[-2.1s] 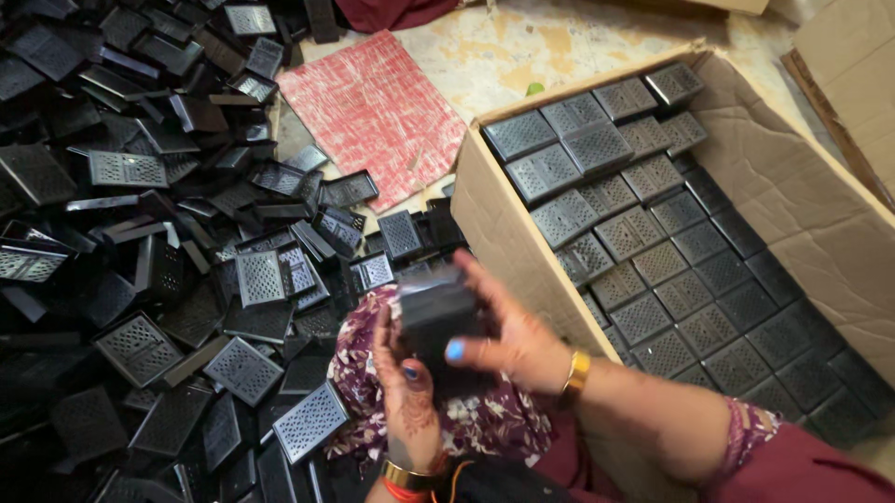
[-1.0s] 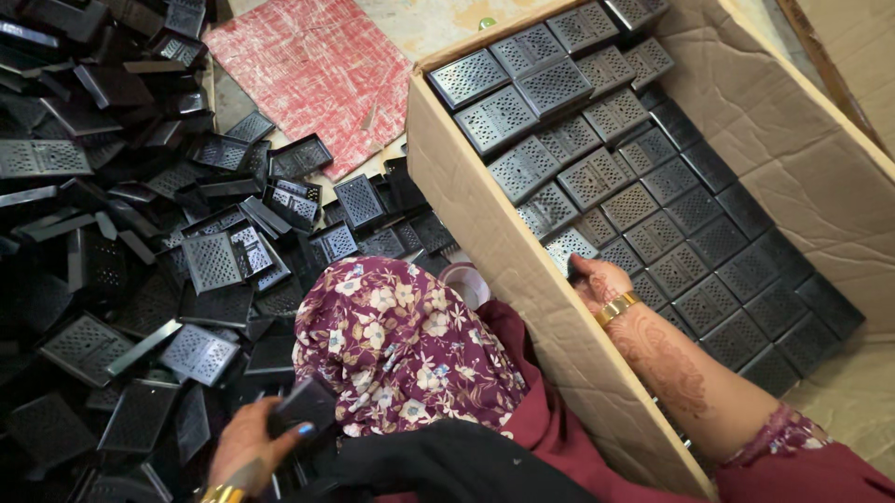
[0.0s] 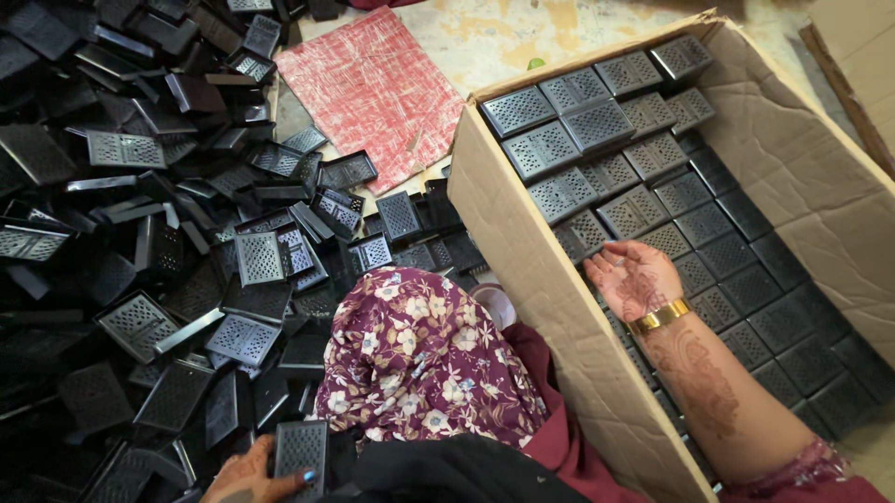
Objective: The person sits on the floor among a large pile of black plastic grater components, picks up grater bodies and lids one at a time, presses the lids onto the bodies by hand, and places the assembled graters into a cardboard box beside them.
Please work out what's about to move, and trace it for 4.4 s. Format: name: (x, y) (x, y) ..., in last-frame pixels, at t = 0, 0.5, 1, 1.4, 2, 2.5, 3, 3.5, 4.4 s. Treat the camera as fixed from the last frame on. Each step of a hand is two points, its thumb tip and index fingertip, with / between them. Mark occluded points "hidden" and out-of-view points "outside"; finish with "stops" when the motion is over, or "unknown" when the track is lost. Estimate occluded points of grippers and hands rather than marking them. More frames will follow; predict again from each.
black plastic grater: (301, 458) (240, 403) (455, 364) (611, 283) (612, 274) (616, 273) (616, 273) hidden hidden
black plastic grater: hidden hidden (301, 454) (301, 454) (301, 454) (320, 403) (343, 344) (632, 267) (622, 292)
left hand: (304, 475)/(276, 443) (269, 428)/(231, 399) (481, 376)/(449, 319) (366, 347)/(382, 316) (266, 405)/(229, 385) (319, 427)/(287, 384) (312, 379)/(282, 349) (522, 406)/(480, 329) (233, 446)/(190, 438)
right hand: (612, 244)/(617, 249) (597, 305)/(587, 245) (491, 344)/(462, 290) (633, 304)/(652, 252) (626, 289)/(638, 255) (646, 294)/(639, 296) (589, 351)/(577, 299) (683, 275)/(685, 258) (661, 291)/(629, 294)

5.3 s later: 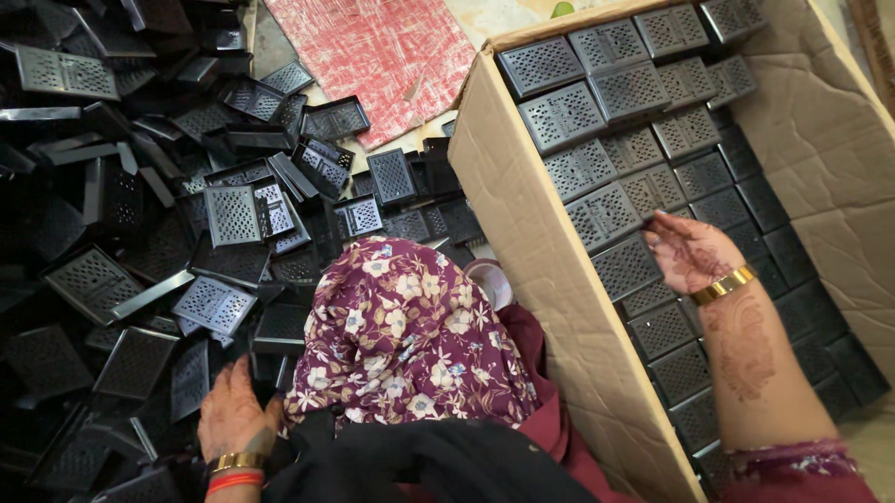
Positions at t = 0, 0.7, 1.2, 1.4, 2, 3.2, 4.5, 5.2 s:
black plastic grater: hidden (284, 316) (457, 317) (452, 304) (458, 345) (521, 329) (724, 192) hidden
left hand: (280, 401)/(240, 357) (302, 350)/(221, 314) (452, 356)/(403, 289) (392, 332)/(388, 298) (441, 361)/(420, 315) (333, 381)/(315, 344) (203, 386)/(172, 373) (479, 323)/(462, 278)

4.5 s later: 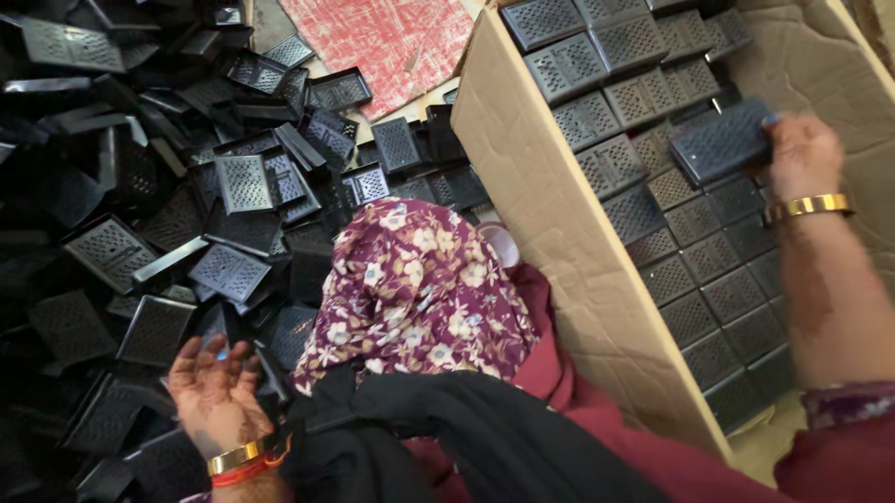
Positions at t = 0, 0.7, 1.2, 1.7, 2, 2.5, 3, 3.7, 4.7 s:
black plastic grater: (723, 141) hidden hidden hidden (675, 144) (675, 144) (664, 153) (674, 153) (674, 153)
black plastic grater: hidden hidden (306, 278) (318, 255) (309, 263) (285, 279) (284, 282) (367, 275) (365, 261)
left hand: (223, 355)/(191, 344) (489, 285)/(470, 242) (386, 260)/(379, 221) (313, 276)/(305, 258) (316, 297)/(286, 259) (268, 290)/(243, 266) (261, 299)/(235, 279) (348, 295)/(331, 260) (366, 311)/(344, 277)
right hand: (771, 116)/(757, 122) (705, 189)/(694, 204) (650, 204)/(642, 222) (682, 176)/(672, 195) (792, 170)/(775, 194) (711, 167)/(693, 179) (706, 136)/(658, 145) (720, 151)/(729, 114) (560, 256)/(570, 237)

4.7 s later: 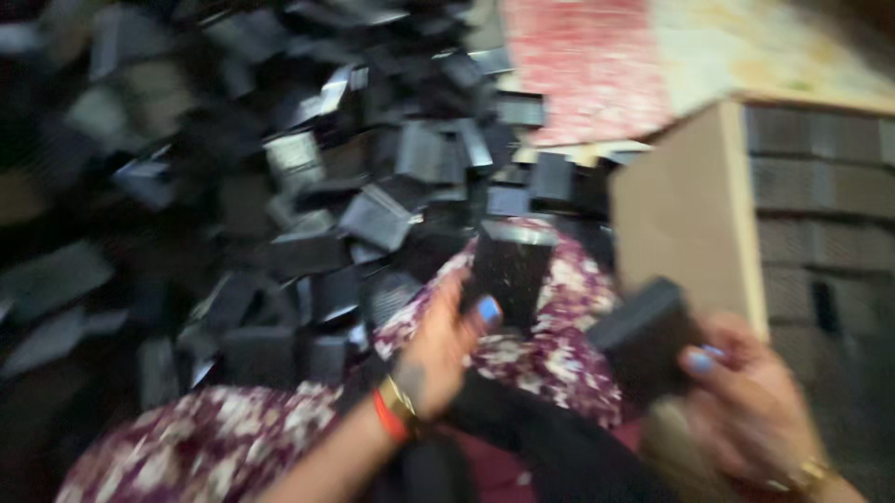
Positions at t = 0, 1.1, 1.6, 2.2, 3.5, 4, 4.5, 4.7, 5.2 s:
black plastic grater: (510, 272) (684, 381) (823, 393) (750, 384) hidden hidden hidden hidden hidden
left hand: (483, 314)/(471, 274) (623, 432)/(591, 338) (423, 318)/(416, 279) (392, 310)/(386, 275) (336, 309)/(293, 261) (352, 314)/(340, 259) (321, 326)/(305, 274) (325, 301)/(284, 231) (300, 274)/(288, 254)
right hand: (689, 357)/(706, 344) (743, 442)/(776, 365) (859, 398)/(844, 396) (820, 347)/(854, 347) unknown

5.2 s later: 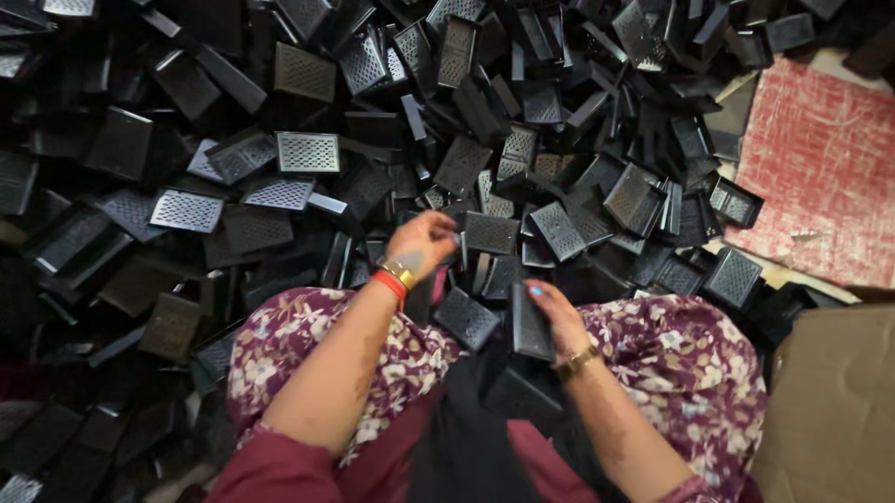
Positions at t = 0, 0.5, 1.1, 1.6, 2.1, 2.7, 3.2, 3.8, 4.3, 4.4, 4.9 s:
stack of black plastic graters: (531, 321) (566, 276) (516, 303) (533, 284) (520, 295) (556, 277) (532, 279) (510, 282) (646, 256) outside outside
left hand: (465, 245)/(461, 224) (499, 282)/(499, 267) (500, 265)/(494, 244) (469, 314)/(477, 294) (510, 273)/(495, 233) (416, 273)/(415, 262) (520, 292)/(499, 248) (507, 345)/(490, 238) (459, 286)/(432, 219) (443, 267)/(406, 206) (421, 254)/(394, 211)
right hand: (536, 285)/(526, 275) (583, 265)/(594, 258) (517, 283)/(532, 252) (568, 263)/(555, 254) (530, 282)/(547, 254) (575, 261)/(561, 254) (584, 275)/(565, 251) (498, 330)/(561, 258) (631, 303)/(755, 203) (893, 431)/outside outside

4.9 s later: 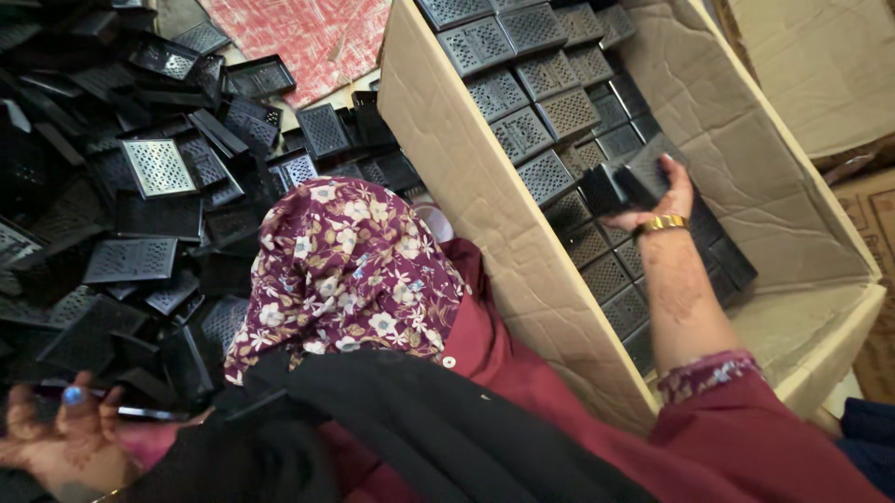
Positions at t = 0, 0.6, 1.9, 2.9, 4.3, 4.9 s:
stack of black plastic graters: (632, 179) (608, 165) (625, 182) (663, 176) (237, 245) (236, 339)
black perforated grater piece: hidden hidden hidden hidden (222, 328) (47, 344)
left hand: (104, 406)/outside (114, 402)/(28, 410) (123, 402)/(19, 419) (196, 398)/(123, 373) (225, 352)/(184, 310) (50, 366)/outside
right hand: (663, 155)/(638, 156) (634, 151)/(616, 148) (651, 176)/(638, 159) (697, 163)/(685, 147) (221, 197)/(218, 216) (229, 334)/(218, 302)

